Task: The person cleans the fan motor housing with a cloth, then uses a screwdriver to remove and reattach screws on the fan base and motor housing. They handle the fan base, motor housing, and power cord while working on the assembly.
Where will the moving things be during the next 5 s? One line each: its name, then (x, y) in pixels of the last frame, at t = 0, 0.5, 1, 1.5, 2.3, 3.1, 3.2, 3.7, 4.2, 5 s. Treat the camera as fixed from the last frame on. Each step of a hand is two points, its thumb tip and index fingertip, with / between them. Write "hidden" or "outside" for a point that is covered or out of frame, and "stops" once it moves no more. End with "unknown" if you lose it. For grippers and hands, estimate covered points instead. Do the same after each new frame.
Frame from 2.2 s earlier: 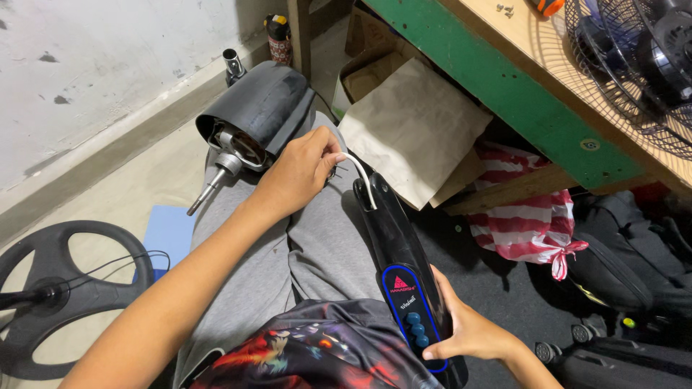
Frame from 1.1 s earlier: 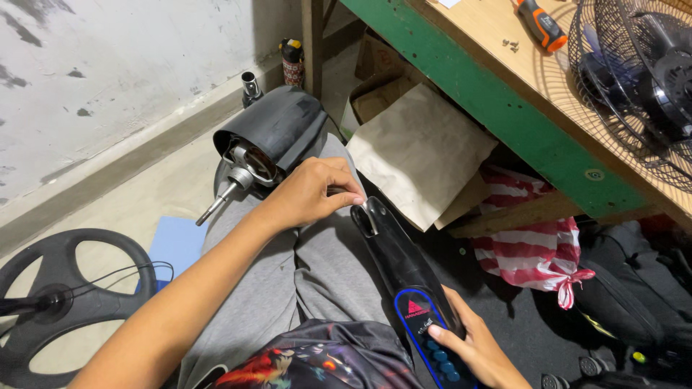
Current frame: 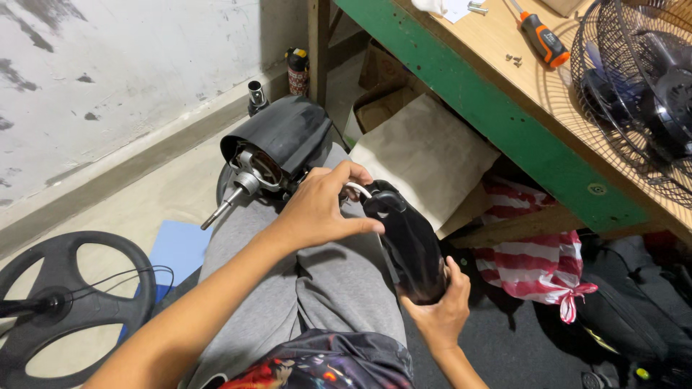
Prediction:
black fan control column: (413, 246) (401, 244) (402, 235) (395, 228) (386, 225) (385, 226) (386, 227) (402, 225) (390, 255) (369, 294)
white power cord: (358, 188) (362, 220) (369, 219) (365, 213) (361, 215) (363, 212) (363, 212) (361, 200) (327, 207) (270, 219)
left hand: (380, 233)/(367, 180) (370, 257)/(379, 211) (364, 238)/(367, 224) (363, 236)/(359, 229) (361, 235)/(367, 225) (358, 235)/(361, 226) (358, 234)/(360, 224) (358, 222)/(355, 207) (351, 286)/(374, 229) (303, 285)/(306, 205)
right hand: (401, 289)/(451, 257) (390, 276)/(424, 213) (385, 265)/(409, 227) (389, 258)/(411, 224) (382, 262)/(402, 221) (380, 262)/(402, 221) (381, 262)/(403, 221) (395, 265)/(411, 218) (359, 312)/(378, 233) (350, 330)/(361, 260)

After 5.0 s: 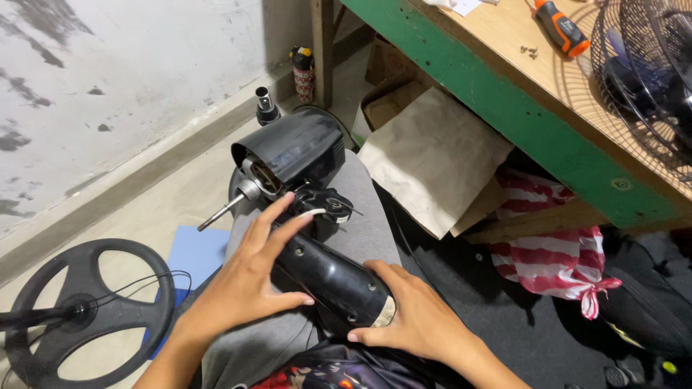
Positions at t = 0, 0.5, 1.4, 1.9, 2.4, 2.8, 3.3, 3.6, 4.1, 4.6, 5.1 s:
black fan control column: (368, 308) (340, 302) (328, 309) (328, 324) (347, 316) (347, 316) (347, 316) (347, 316) (347, 316) (347, 316) (358, 339)
black fan motor housing: (292, 153) (291, 156) (305, 163) (310, 154) (317, 160) (316, 158) (311, 153) (312, 153) (309, 163) (301, 180) (301, 180)
orange and black screwdriver: (554, 19) (554, 19) (554, 19) (554, 19) (554, 19) (554, 19) (530, 35) (536, 25) outside (565, 137) (515, 279)
left hand: (306, 294)/(306, 215) (275, 161)/(243, 120) (279, 165)/(267, 120) (282, 159)/(279, 111) (289, 174)/(287, 117) (288, 174)/(282, 113) (287, 161)/(280, 118) (288, 165)/(279, 119) (284, 165)/(269, 117) (294, 255)/(298, 214) (314, 388)/(319, 306)
right hand: (353, 338)/(364, 267) (321, 333)/(344, 273) (314, 344)/(317, 269) (321, 351)/(325, 284) (358, 279)/(354, 250) (517, 58)/(528, 39) (534, 57)/(562, 32) (534, 42)/(573, 9) outside (684, 90)/(667, 82) (616, 221)/(600, 197)

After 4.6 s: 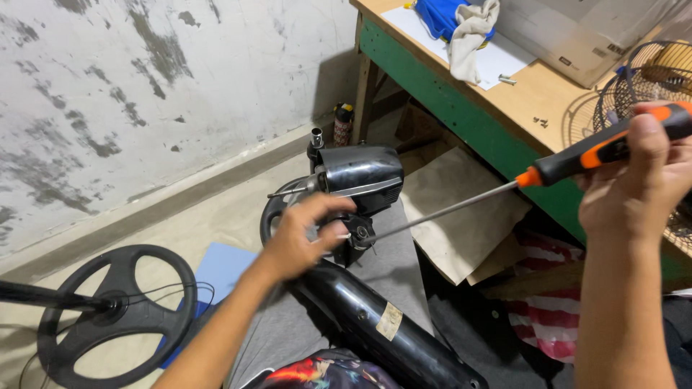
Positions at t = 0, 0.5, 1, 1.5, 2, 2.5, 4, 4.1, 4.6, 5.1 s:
black fan control column: (383, 321) (379, 335) stops
orange and black screwdriver: (562, 165) (511, 253) (519, 257) (456, 271) (408, 274) (407, 294) (401, 275) (400, 273) (406, 283) (502, 298)
left hand: (345, 235)/(348, 209) (344, 356)/(355, 288) stops
right hand: (642, 135)/(636, 131) (587, 206)/(581, 197) (617, 213)/(606, 206) (547, 207)/(551, 201) (466, 191)/(474, 180) (452, 197)/(473, 181) (467, 199)/(439, 187) (460, 201)/(439, 183) (438, 225)/(446, 214) (640, 285)/(595, 273)

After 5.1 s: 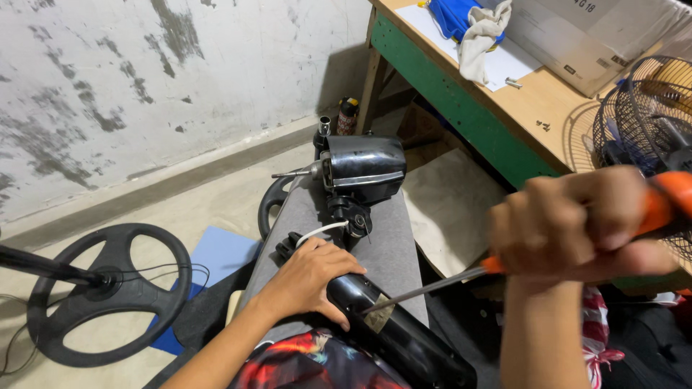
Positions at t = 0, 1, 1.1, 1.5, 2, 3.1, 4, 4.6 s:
orange and black screwdriver: (535, 251) (548, 243) (542, 240) (537, 234) (517, 198) (462, 219) (465, 237) (471, 242)
left hand: (347, 333)/(358, 272) (349, 327)/(349, 275) (349, 327)/(350, 274) (351, 326)/(351, 273) (352, 326)/(350, 274) (352, 329)/(353, 273) (388, 288)/(391, 287) (385, 286)/(394, 277)
right hand: (648, 256)/(606, 246) (620, 217)/(606, 249) (613, 209)/(599, 244) (604, 196)/(585, 234) (597, 177)/(559, 174) (482, 180)/(478, 160) (472, 262)/(467, 224) (613, 184)/(563, 221)

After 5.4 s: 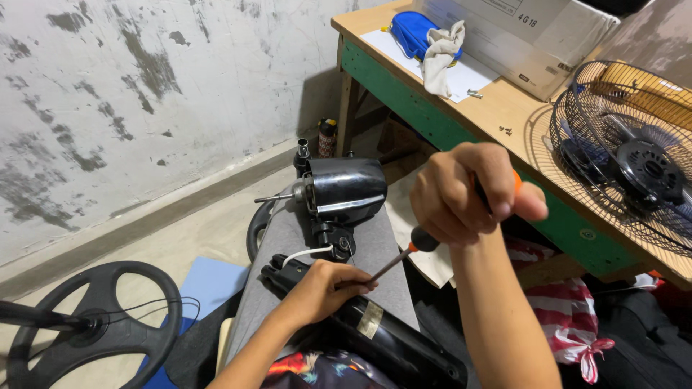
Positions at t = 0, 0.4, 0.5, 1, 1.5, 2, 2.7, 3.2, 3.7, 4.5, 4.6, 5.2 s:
orange and black screwdriver: (428, 236) (426, 224) (431, 236) (421, 228) (418, 219) (414, 205) (418, 207) (405, 206) (434, 218) (412, 213) (413, 204) (421, 213)
left hand: (365, 292)/(372, 282) (367, 292)/(371, 282) (365, 295)/(370, 286) (367, 291)/(373, 282) (366, 290)/(365, 282) (367, 287)/(370, 279) (367, 289)/(365, 282) (367, 291)/(370, 285) (367, 291)/(375, 282) (368, 288)/(373, 281) (369, 287)/(371, 278) (376, 282)/(379, 276)
right hand: (549, 205)/(504, 212) (478, 155)/(470, 168) (536, 182)/(503, 193) (495, 176)/(470, 172) (473, 163)/(457, 164) (441, 150)/(433, 140) (423, 156)/(427, 157) (410, 168)/(410, 166) (489, 220)/(451, 222) (440, 160)/(426, 167) (422, 135)/(422, 142) (496, 161)/(444, 161)

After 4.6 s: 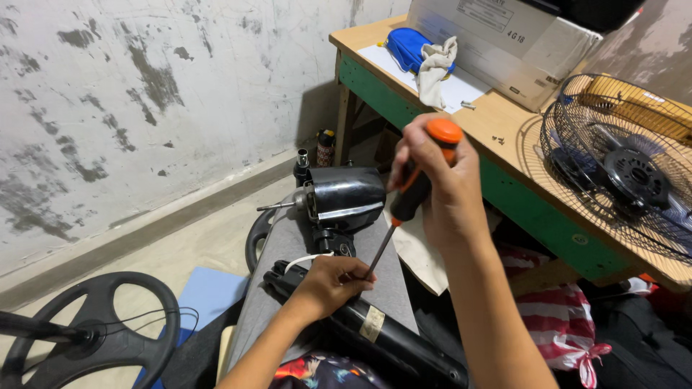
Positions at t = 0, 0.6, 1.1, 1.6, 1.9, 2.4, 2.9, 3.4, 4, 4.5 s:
orange and black screwdriver: (410, 202) (417, 211) (422, 204) (428, 207) (435, 211) (441, 207) (438, 206) (434, 204) (429, 197) (436, 201)
left hand: (369, 288)/(371, 280) (375, 283)/(378, 278) (381, 282)/(372, 273) (378, 284)/(380, 276) (382, 286)/(376, 276) (383, 282)/(381, 273) (383, 278)/(386, 271) (385, 281)/(378, 271) (380, 280)/(378, 264) (381, 288)/(377, 271)
right hand: (417, 136)/(417, 144) (486, 160)/(438, 161) (477, 145)/(447, 124) (469, 147)/(457, 130) (465, 151)/(494, 140) (464, 156)/(491, 130) (473, 153)/(498, 139) (467, 161)/(515, 123) (458, 155)/(493, 123) (428, 165)/(460, 126)

